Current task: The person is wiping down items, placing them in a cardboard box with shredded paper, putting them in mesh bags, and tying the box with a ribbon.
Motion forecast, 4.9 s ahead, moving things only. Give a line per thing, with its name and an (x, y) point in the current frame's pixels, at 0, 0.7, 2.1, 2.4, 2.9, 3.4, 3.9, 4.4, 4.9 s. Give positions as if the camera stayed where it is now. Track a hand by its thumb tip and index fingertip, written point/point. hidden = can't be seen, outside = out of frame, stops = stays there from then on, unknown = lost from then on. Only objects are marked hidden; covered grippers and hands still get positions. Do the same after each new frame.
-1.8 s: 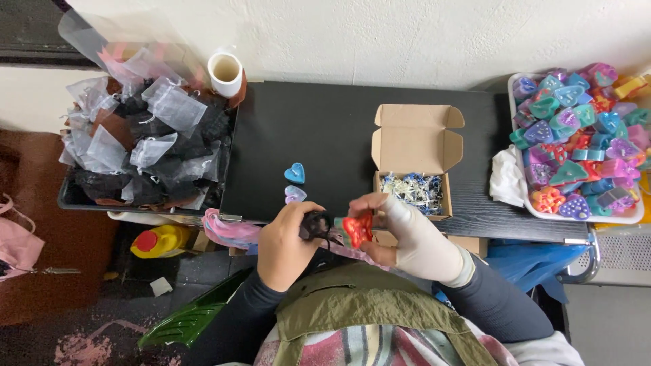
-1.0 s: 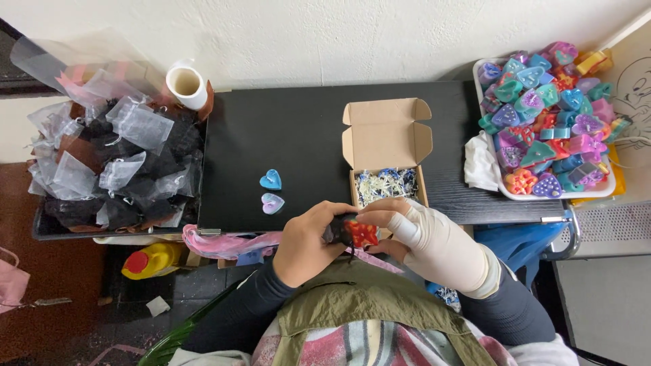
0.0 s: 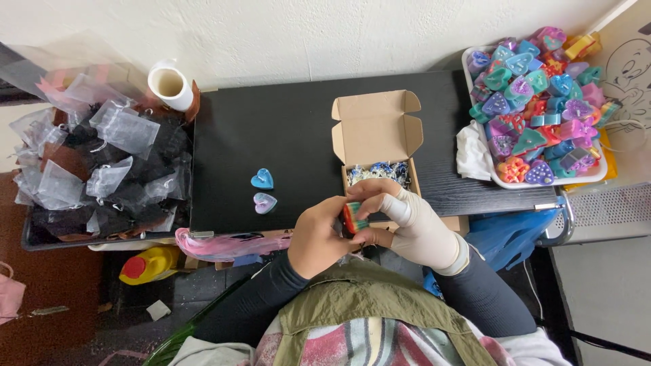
red butterfly candle: (354, 218) (353, 210) (353, 236) (365, 247) (374, 236) (389, 184) (363, 194) (356, 197) (356, 192)
black mesh bag: (346, 224) (348, 222) (358, 235) (370, 244) (384, 229) (394, 182) (369, 191) (360, 195) (362, 191)
left hand: (365, 238)/(356, 200) (374, 240)/(357, 217) (339, 199)/(365, 203) (345, 195)/(369, 199) (362, 189)/(375, 191) (360, 209)/(354, 208) (358, 217)/(346, 209) (357, 218)/(345, 214) (311, 224)/(278, 196)
right hand: (357, 244)/(365, 218) (360, 235)/(371, 219) (383, 247)/(395, 235) (411, 275)/(427, 280) (382, 233)/(382, 205) (392, 181)/(401, 171) (364, 190)/(377, 178) (364, 200)/(363, 190) (373, 195)/(376, 177)

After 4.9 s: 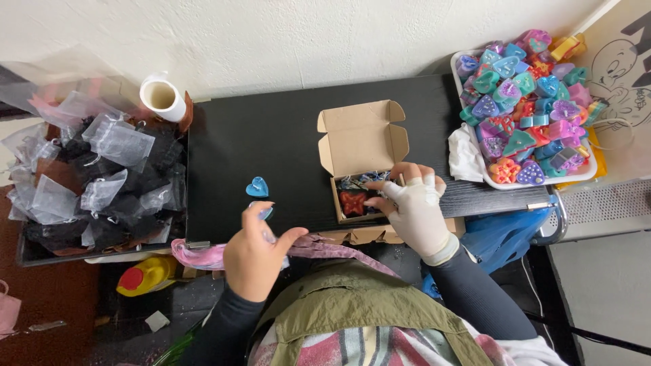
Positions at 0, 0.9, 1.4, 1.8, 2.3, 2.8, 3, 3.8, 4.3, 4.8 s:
purple heart candle: (264, 212) (304, 223) (381, 241) (370, 270) (370, 274) (366, 266) (384, 251) (374, 258) (371, 259) (347, 244)
white mesh bag: hidden hidden (328, 245) (333, 248) (329, 242) (333, 253) (351, 247) (351, 257) (352, 255) (346, 248)
left hand: (307, 235)/(273, 208) (303, 231)/(289, 215) (327, 230)/(321, 197) (315, 219)/(311, 188) (307, 204)/(326, 195) (332, 218)/(341, 216) (304, 207)/(303, 203) (356, 270)/(353, 237) (358, 270)/(357, 238) (362, 268)/(360, 246)
right hand: (368, 204)/(370, 186) (367, 229)/(370, 216) (379, 263)/(368, 224) (367, 296)/(357, 258) (368, 305)/(357, 265) (364, 294)/(356, 253) (380, 282)/(371, 238) (368, 285)/(372, 241) (368, 293)/(368, 241) (362, 294)/(359, 249)

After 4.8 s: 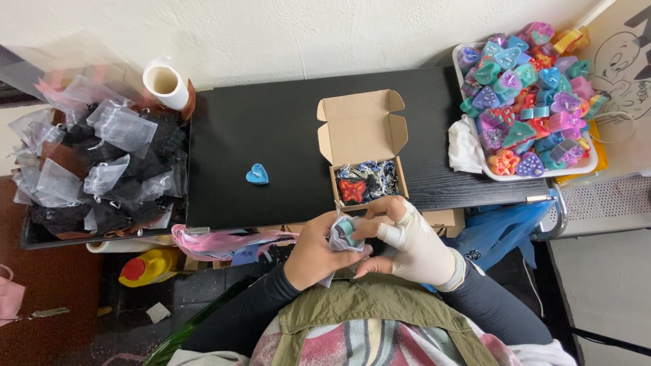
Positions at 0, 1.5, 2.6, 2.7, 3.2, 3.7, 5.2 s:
purple heart candle: (346, 231) (356, 231) (381, 179) stops
white mesh bag: (345, 235) (357, 225) (378, 174) stops
blue heart candle: (257, 175) (257, 175) (257, 175) (257, 175) (257, 175) (257, 175) (389, 233)
left hand: (360, 256)/(359, 234) (327, 188)/(347, 195) (349, 217)/(346, 208) (351, 214)/(345, 204) (374, 190)/(371, 177) (284, 188)/(247, 158) (356, 225)/(336, 184)
right hand: (360, 280)/(357, 235) (357, 243)/(355, 217) (384, 178)/(383, 154) (387, 182)/(392, 157) (382, 192)/(391, 169) (403, 198)/(413, 183) (383, 257)/(380, 218)

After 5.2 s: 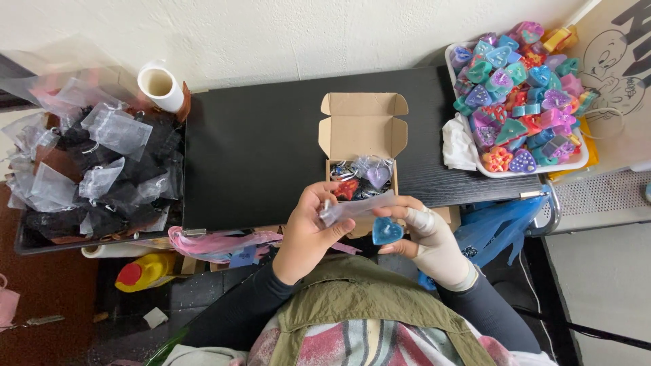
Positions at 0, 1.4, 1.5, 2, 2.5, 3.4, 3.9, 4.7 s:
blue heart candle: (387, 231) (375, 266) (378, 269) (390, 235) (353, 236) (329, 238) (358, 237) (382, 188)
white mesh bag: (353, 208) (340, 252) (342, 254) (354, 240) (351, 236) (342, 231) (366, 232) (385, 184)
left hand: (354, 223)/(334, 183) (327, 225)/(364, 215) (348, 280)/(372, 228) (353, 256)/(353, 224) (363, 254)/(359, 229) (325, 200)/(336, 201) (333, 195)/(341, 201) (352, 209)/(346, 204)
right hand: (382, 254)/(378, 215) (380, 290)/(359, 260) (383, 294)/(363, 264) (381, 265)/(392, 219) (355, 269)/(367, 230) (369, 245)/(367, 229) (359, 267)/(360, 222) (389, 189)/(383, 176)

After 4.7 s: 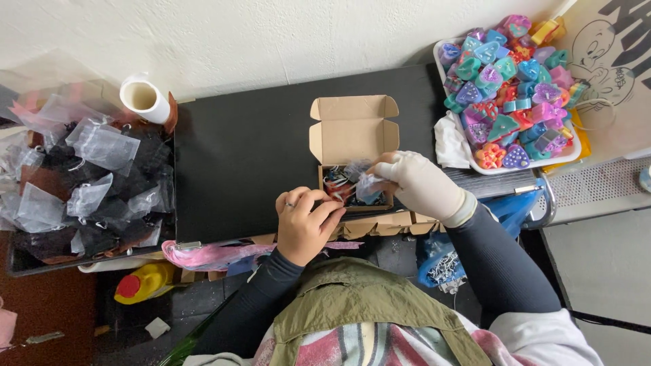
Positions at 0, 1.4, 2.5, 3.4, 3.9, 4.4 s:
blue heart candle: (368, 190) (372, 195) (368, 203) stops
white mesh bag: (369, 186) (371, 191) (359, 197) stops
cardboard box with shredded paper: (354, 163) (354, 163) (352, 163) (355, 174) stops
left hand: (342, 210)/(336, 206) (360, 194)/(368, 196) (354, 215)/(297, 140) (326, 232)/(308, 192) (329, 205)/(329, 199) (334, 201)/(328, 198)
right hand: (378, 188)/(372, 176) (376, 175)/(386, 154) (411, 158)/(407, 138) (400, 162)/(386, 148) stops

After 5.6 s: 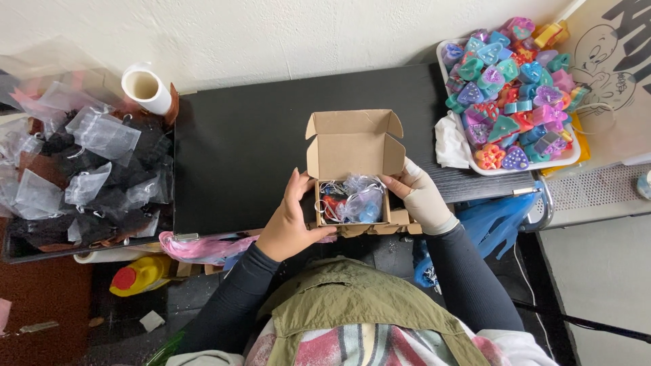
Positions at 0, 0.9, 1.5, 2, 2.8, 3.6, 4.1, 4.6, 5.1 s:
white mesh bag: (361, 186) (359, 201) hidden hidden hidden hidden hidden hidden hidden
cardboard box with shredded paper: (353, 179) (353, 207) (353, 216) (351, 215) (335, 199) (344, 178) (341, 172) stops
left hand: (335, 237)/(296, 172) (336, 237)/(311, 179) (337, 252)/(324, 199) (339, 236)/(315, 187) (316, 222)/(320, 219) (329, 212)/(315, 156) (297, 214)/(276, 171) (164, 241)/(156, 242) (151, 227)/(148, 230)
right hand: (385, 180)/(381, 154) (415, 236)/(402, 157) (377, 254)/(380, 198) (368, 224)/(391, 168) (371, 220)/(361, 207) (359, 205)/(354, 184) (358, 198)/(356, 185) (355, 193)/(357, 181) (355, 194)/(355, 181)

